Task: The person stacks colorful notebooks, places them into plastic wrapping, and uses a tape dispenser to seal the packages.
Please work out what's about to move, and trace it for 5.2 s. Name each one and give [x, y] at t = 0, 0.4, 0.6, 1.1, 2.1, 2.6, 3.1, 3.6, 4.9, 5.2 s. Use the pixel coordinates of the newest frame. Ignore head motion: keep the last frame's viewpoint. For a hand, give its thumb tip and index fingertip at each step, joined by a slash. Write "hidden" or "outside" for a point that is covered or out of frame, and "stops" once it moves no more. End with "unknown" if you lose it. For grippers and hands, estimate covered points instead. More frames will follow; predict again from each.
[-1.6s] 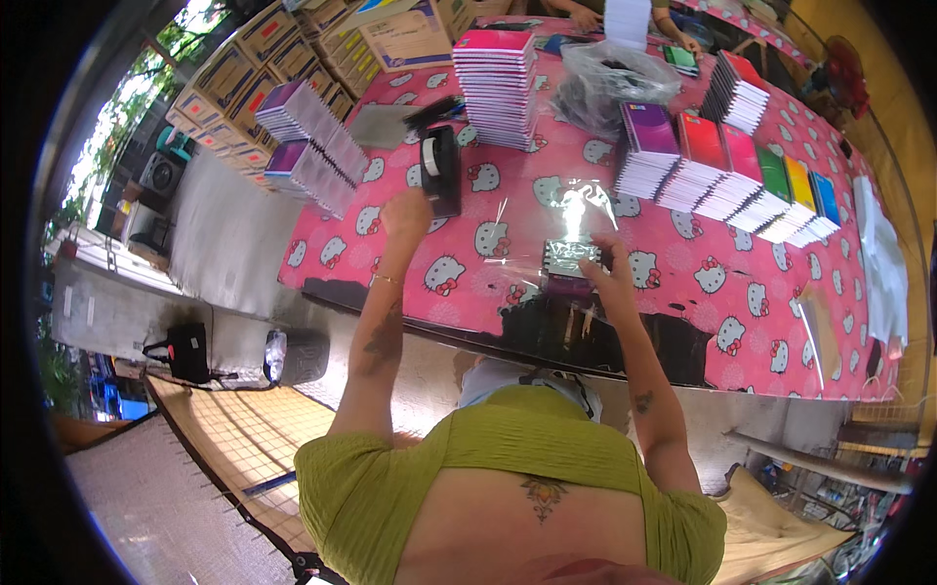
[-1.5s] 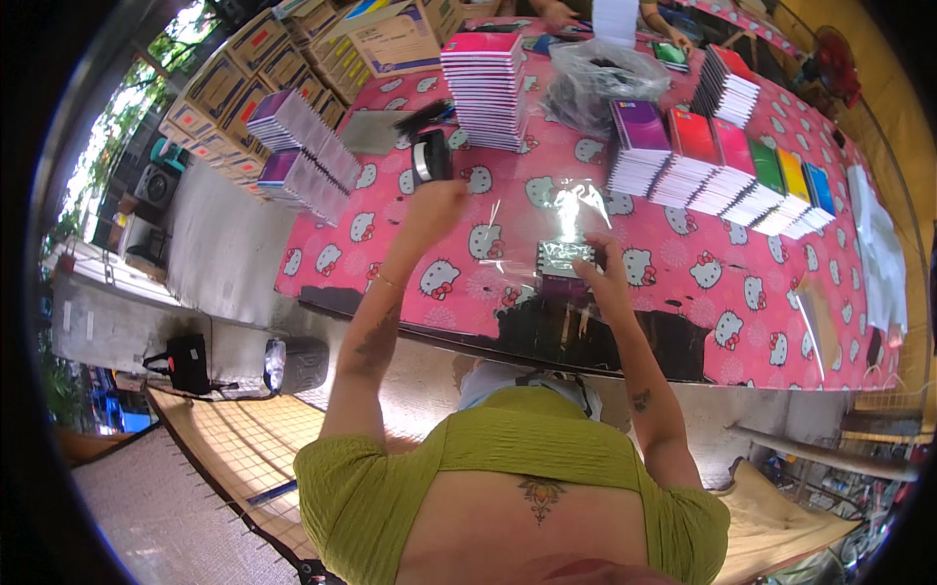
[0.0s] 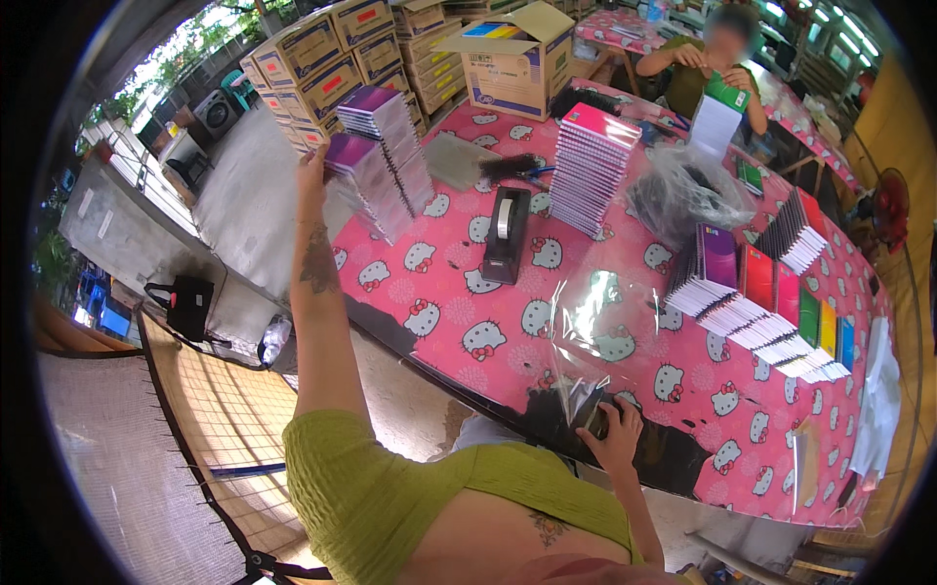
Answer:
blue spiral notebook: [845, 342] [845, 342] [845, 342] [845, 342] [748, 417] [763, 428] stops
yellow spiral notebook: [827, 329] [827, 329] [827, 329] [827, 329] [829, 377] [755, 421] stops
pink spiral notebook: [786, 291] [786, 291] [786, 291] [786, 291] [786, 291] [787, 290] [727, 405] [732, 413] stops
red spiral notebook: [757, 275] [757, 275] [757, 275] [757, 275] [757, 275] [762, 271] [742, 381] [708, 411] [683, 399] [689, 394]
red spiral notebook: hidden hidden hidden hidden hidden hidden [817, 388] [813, 410] stops
pink spiral notebook: hidden hidden hidden hidden hidden hidden [800, 302] [802, 299] [724, 457] [725, 458]
green spiral notebook: [808, 314] [808, 314] [808, 314] [808, 314] [808, 314] [808, 314] [808, 314] [810, 316] [714, 437] [716, 436]
left hand: [326, 141]/[326, 149] [339, 117]/[319, 120] [370, 144]/[336, 75] unknown
right hand: [580, 432]/[605, 406] [579, 431]/[603, 404] [581, 428]/[604, 402] [700, 380]/[723, 364] [722, 440]/[732, 432] [775, 333]/[790, 302] [714, 426]/[722, 415] [792, 352]/[806, 335] [728, 452]/[738, 451] [730, 453]/[739, 451]

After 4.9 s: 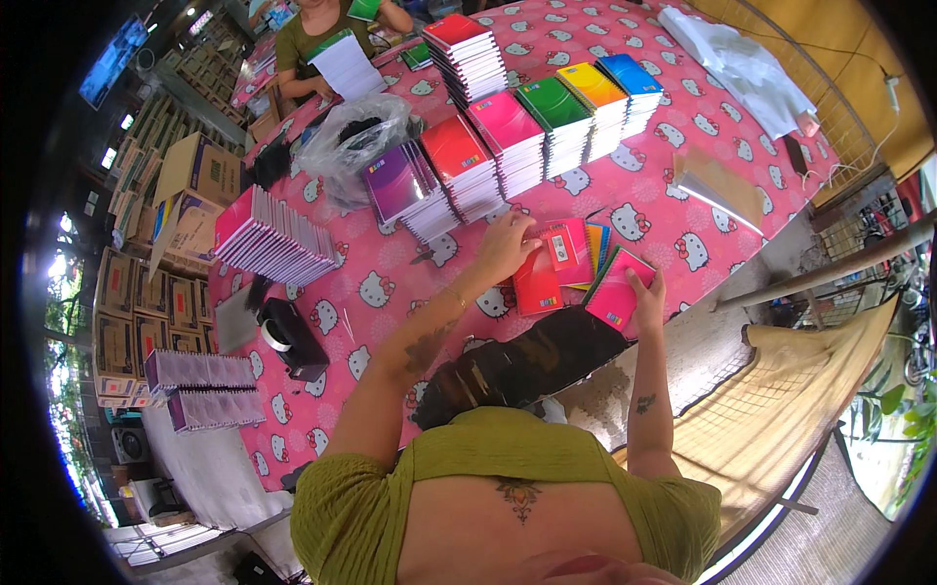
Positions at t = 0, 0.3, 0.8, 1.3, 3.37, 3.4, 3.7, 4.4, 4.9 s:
red spiral notebook: [537, 281] [537, 273] [539, 264] [544, 248] [572, 256] stops
red spiral notebook: [507, 280] [507, 280] [507, 280] [507, 280] [498, 288] [500, 283] [439, 97] [462, 143] [462, 143]
pink spiral notebook: [619, 290] [620, 290] [625, 289] [624, 291] [611, 268] [615, 269] [630, 285] [638, 266] [616, 231]
green spiral notebook: [602, 273] [602, 272] [606, 271] [606, 272] [591, 249] [596, 250] [610, 258] [560, 218] [535, 219]
left hand: [537, 248]/[531, 220] [530, 267]/[520, 243] [522, 245]/[524, 209] [530, 252]/[528, 228] [495, 289]/[485, 258] [498, 281]/[488, 249] [444, 126]/[436, 104] [545, 214]/[546, 204] [510, 199]/[519, 193]
right hand: [628, 271]/[640, 256] [630, 270]/[641, 256] [636, 270]/[645, 256] [637, 271]/[645, 253] [624, 252]/[627, 231] [629, 255]/[633, 235] [645, 268]/[651, 249] [657, 242]/[655, 226] [644, 218]/[652, 200]

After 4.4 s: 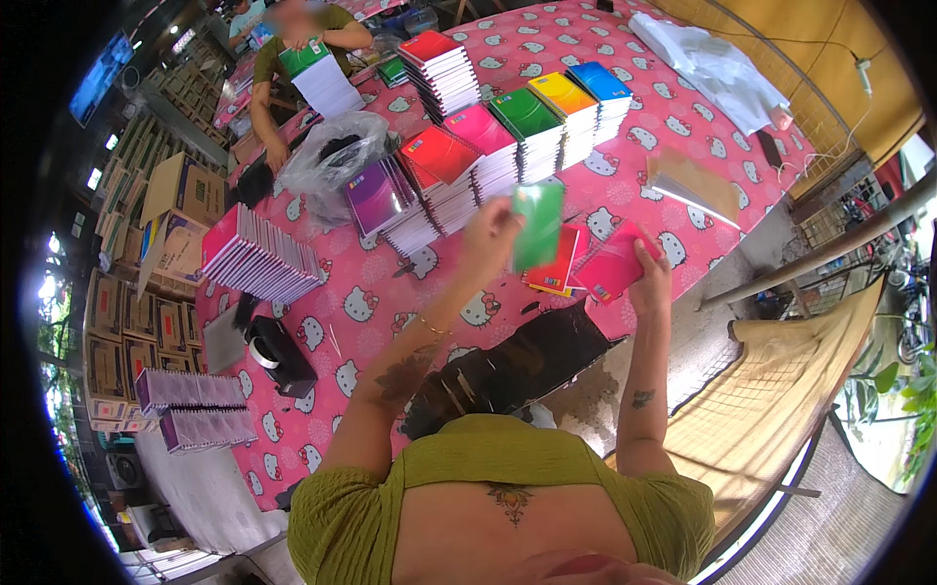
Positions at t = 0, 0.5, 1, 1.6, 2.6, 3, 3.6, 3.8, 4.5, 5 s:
red spiral notebook: [439, 155] [439, 155] [439, 155] [439, 155] [439, 155] [439, 155] [439, 155] [439, 155] [580, 239] hidden
pink spiral notebook: [615, 265] [593, 232] [563, 253] [577, 256] [577, 256] hidden hidden hidden hidden hidden
green spiral notebook: [537, 224] [512, 225] [528, 275] [544, 259] [544, 259] [544, 259] [544, 259] [544, 259] [544, 259] [541, 284]
blue spiral notebook: [599, 80] [599, 80] [599, 80] [599, 80] [640, 222] [660, 253] [548, 239] [545, 262] [519, 295] [519, 295]
purple spiral notebook: [379, 195] [379, 195] [379, 195] [379, 195] [390, 180] [566, 253] [567, 255] [567, 255] hidden hidden
purple spiral notebook: hidden hidden hidden hidden hidden [376, 198] [376, 198] [376, 198] [382, 192] [556, 240]
left hand: [521, 220]/[522, 210] [486, 206]/[495, 199] [521, 250]/[529, 252] [562, 174]/[561, 144] [384, 215]/[375, 182] [566, 290]/[579, 266] [550, 272]/[528, 236] [547, 274]/[530, 229] [402, 216]/[397, 186] [565, 278]/[569, 250]
right hand: [633, 240]/[631, 225] [620, 218]/[628, 201] [577, 281]/[583, 275] [601, 188]/[618, 161] [636, 229]/[640, 220] [661, 253]/[665, 245] [600, 233]/[603, 216] [522, 202]/[523, 172] [586, 261]/[581, 248] [589, 224]/[582, 232]

